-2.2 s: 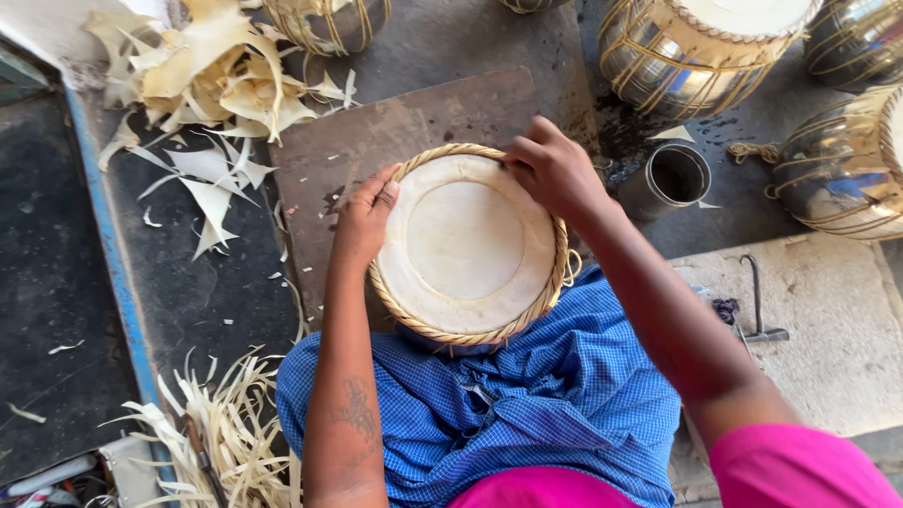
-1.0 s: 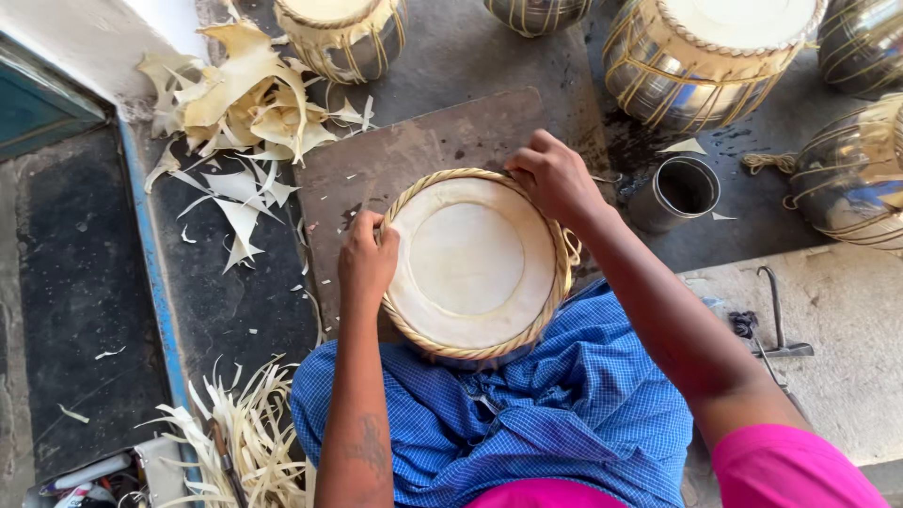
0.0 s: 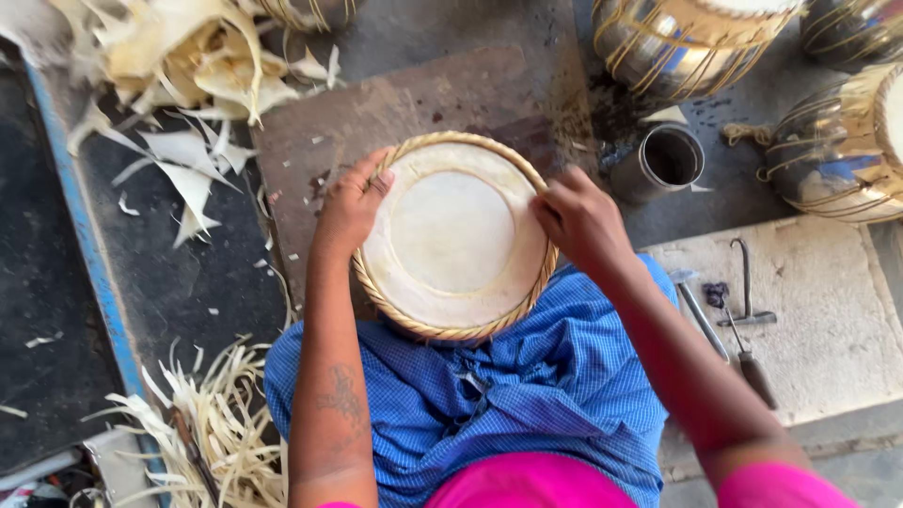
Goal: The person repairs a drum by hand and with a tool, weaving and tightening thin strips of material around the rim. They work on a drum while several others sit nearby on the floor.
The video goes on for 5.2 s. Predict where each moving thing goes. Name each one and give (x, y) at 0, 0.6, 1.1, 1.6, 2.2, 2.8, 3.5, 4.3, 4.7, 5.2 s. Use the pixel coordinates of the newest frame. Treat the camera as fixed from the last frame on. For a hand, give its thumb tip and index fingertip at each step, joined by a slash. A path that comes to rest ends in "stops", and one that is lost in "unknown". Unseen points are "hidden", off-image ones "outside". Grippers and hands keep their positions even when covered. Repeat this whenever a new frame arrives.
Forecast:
drum with white skin and braided rim: (453, 236) (454, 226) (458, 208) (458, 208) (455, 215) (467, 220) (461, 221) (449, 225) (451, 221) (450, 229)
small dark rubbing tool: (543, 207) hidden hidden (695, 105) (557, 168) (560, 225) (532, 179) (500, 128) (555, 198) (559, 236)
left hand: (393, 173)/(386, 151) (378, 180)/(366, 156) unknown
right hand: (533, 207)/(541, 202) (644, 195)/(632, 175) (655, 149)/(649, 130) (667, 125)/(664, 110) (551, 179)/(548, 158) (544, 230)/(542, 219) (538, 202)/(541, 199) (494, 131)/(487, 122) (565, 194)/(554, 186) (564, 230)/(557, 220)

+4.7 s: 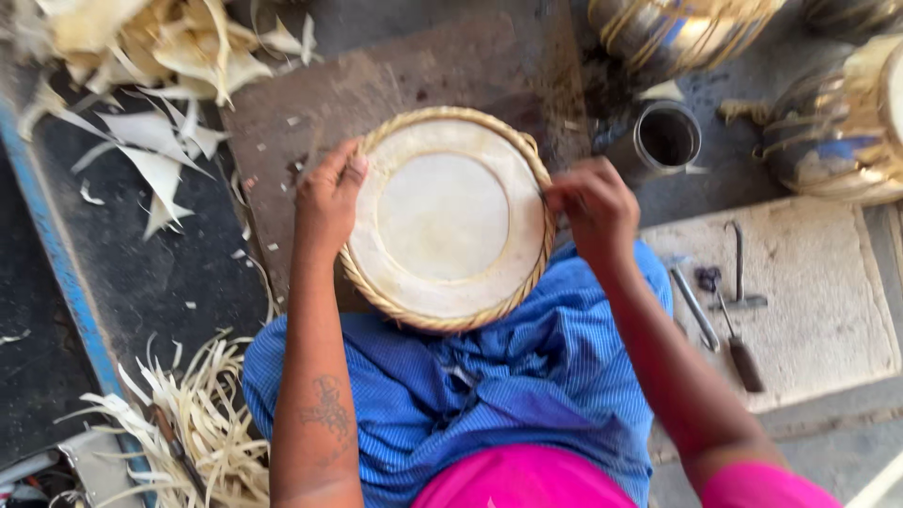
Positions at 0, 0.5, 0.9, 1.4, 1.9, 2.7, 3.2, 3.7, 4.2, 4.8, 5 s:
drum with white skin and braided rim: (446, 219) (445, 227) (454, 234) (448, 220) (459, 233) (459, 234) (459, 227) (456, 232) (450, 229) (440, 230) (438, 232)
small dark rubbing tool: (556, 199) (558, 238) (470, 126) (543, 172) (550, 231) (522, 160) (571, 211) (565, 196) (622, 164) (663, 142) (670, 139)
left hand: (367, 159)/(360, 143) (359, 164)/(355, 152) (375, 164)/(370, 149) (362, 157)/(356, 141) (394, 151)/(383, 134) (399, 153)/(395, 140) (399, 147)/(393, 133) (396, 151)/(389, 140) (392, 147)/(385, 135) (384, 144)/(380, 132) (384, 142)/(378, 132)
right hand: (566, 195)/(555, 187) (563, 231)/(556, 221) (466, 130)/(462, 118) (543, 172)/(542, 164) (547, 239)/(545, 218) (515, 168)/(516, 153) (578, 207)/(567, 199) (572, 197)/(558, 186) (565, 191)/(554, 185) (657, 151)/(659, 142) (652, 146)/(649, 140)

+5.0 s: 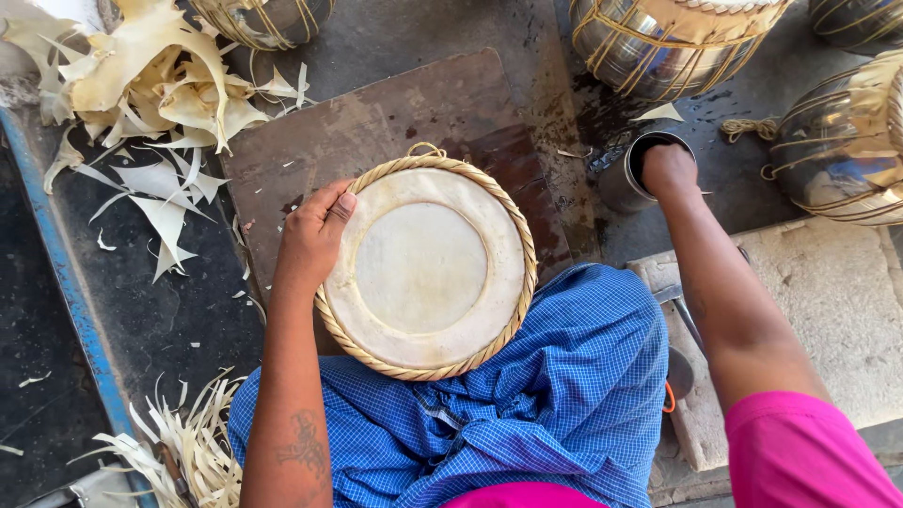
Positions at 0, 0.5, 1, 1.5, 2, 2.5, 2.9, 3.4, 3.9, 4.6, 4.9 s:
small dark rubbing tool: (664, 157) (684, 150) (548, 176) (546, 254) hidden hidden hidden (541, 273) (532, 252) (520, 223) (514, 210)
right hand: (648, 162)/(645, 156) (678, 156)/(685, 141) (544, 190)/(539, 168) (538, 250)/(532, 234) (465, 155)/(454, 153) (426, 173)/(415, 165) (551, 272)/(539, 256) (530, 266)/(530, 254) (549, 274)/(542, 263) (541, 259)/(538, 245) (514, 210)/(509, 200)

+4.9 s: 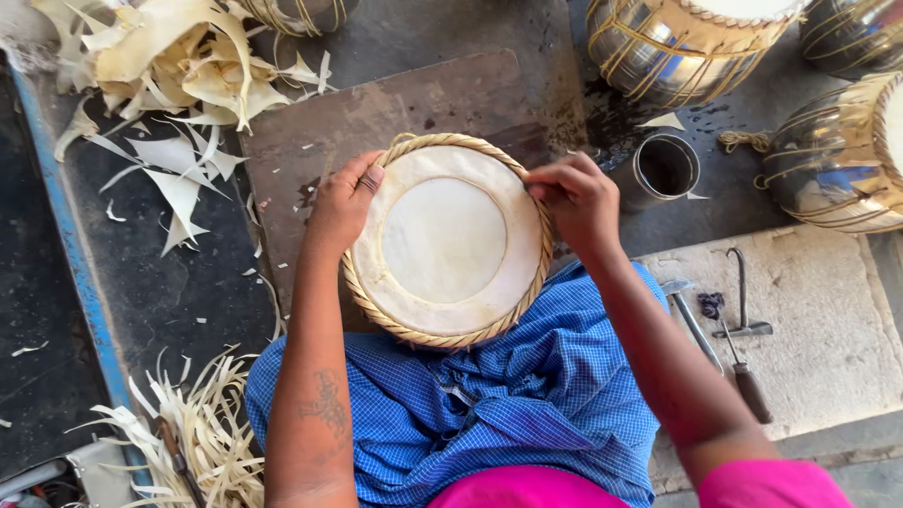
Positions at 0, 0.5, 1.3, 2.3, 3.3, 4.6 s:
small dark rubbing tool: (536, 186) (533, 177) (567, 212) hidden hidden hidden
left hand: (381, 165)/(378, 150) (380, 166)/(379, 152) (381, 169)/(379, 154) (375, 164)/(372, 150) (376, 181)/(372, 168) (387, 167)/(385, 156)
right hand: (535, 187)/(532, 176) (525, 180)/(526, 168) (549, 203)/(547, 191) (513, 175)/(522, 172) (547, 209)/(551, 200) (546, 202)/(544, 192)

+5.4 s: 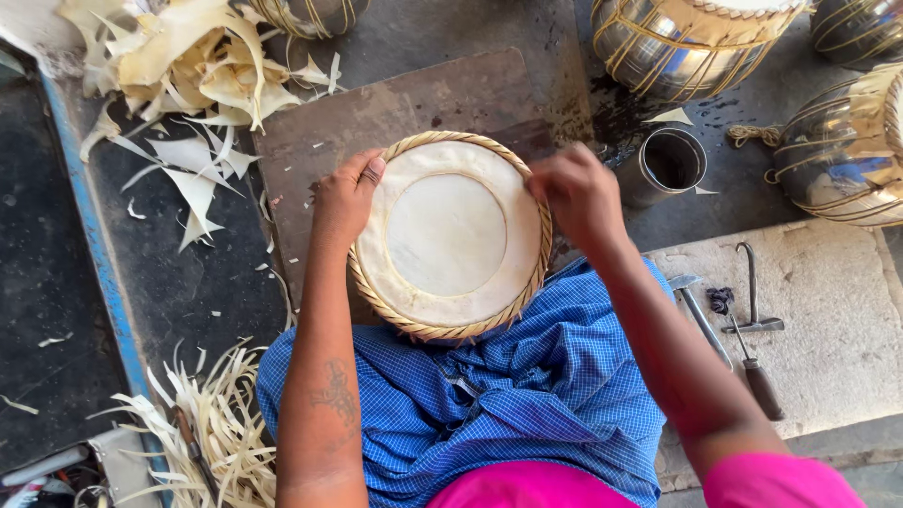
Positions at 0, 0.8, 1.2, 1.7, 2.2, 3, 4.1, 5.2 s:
small dark rubbing tool: hidden (560, 208) (464, 125) (693, 145) (660, 148) (594, 156) (463, 132) (484, 132)
left hand: (383, 158)/(381, 148) (392, 160)/(389, 150) (380, 155)/(378, 147) (372, 167)/(366, 160) (357, 176)/(351, 168) (372, 178)/(364, 171) (382, 164)/(379, 158) (376, 155)/(373, 151)
right hand: (541, 184)/(535, 186) (567, 208)/(565, 199) (464, 126)/(454, 116) (702, 139)/(704, 130) (652, 155)/(652, 142) (589, 168)/(594, 138) (457, 134)/(453, 117) (556, 231)/(554, 217)

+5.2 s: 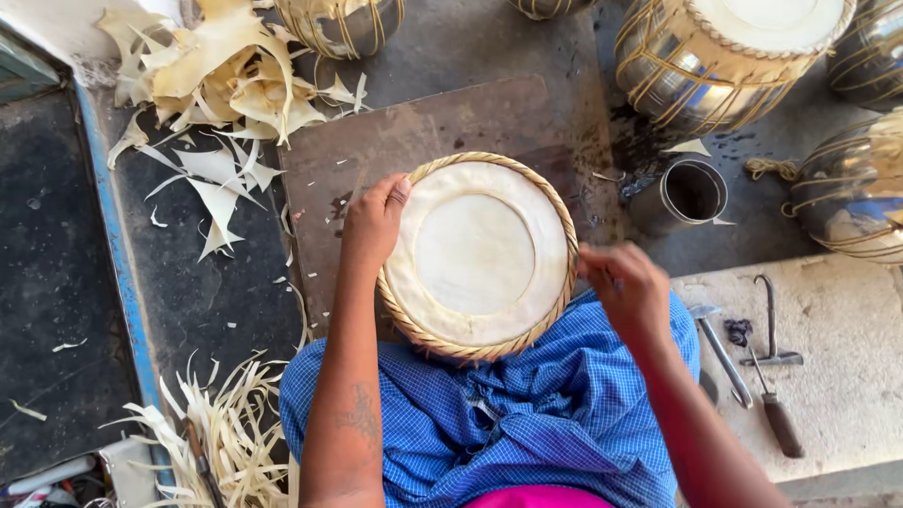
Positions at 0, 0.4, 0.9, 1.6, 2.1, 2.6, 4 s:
small dark rubbing tool: (514, 160) (522, 160) (554, 190) (574, 222) (589, 246) (580, 280) hidden
right hand: (584, 260)/(583, 246) (515, 154)/(517, 143) (540, 194)/(544, 184) (504, 159)/(500, 149) (569, 242)/(571, 230) (576, 279)/(581, 268) (551, 180)/(548, 173)

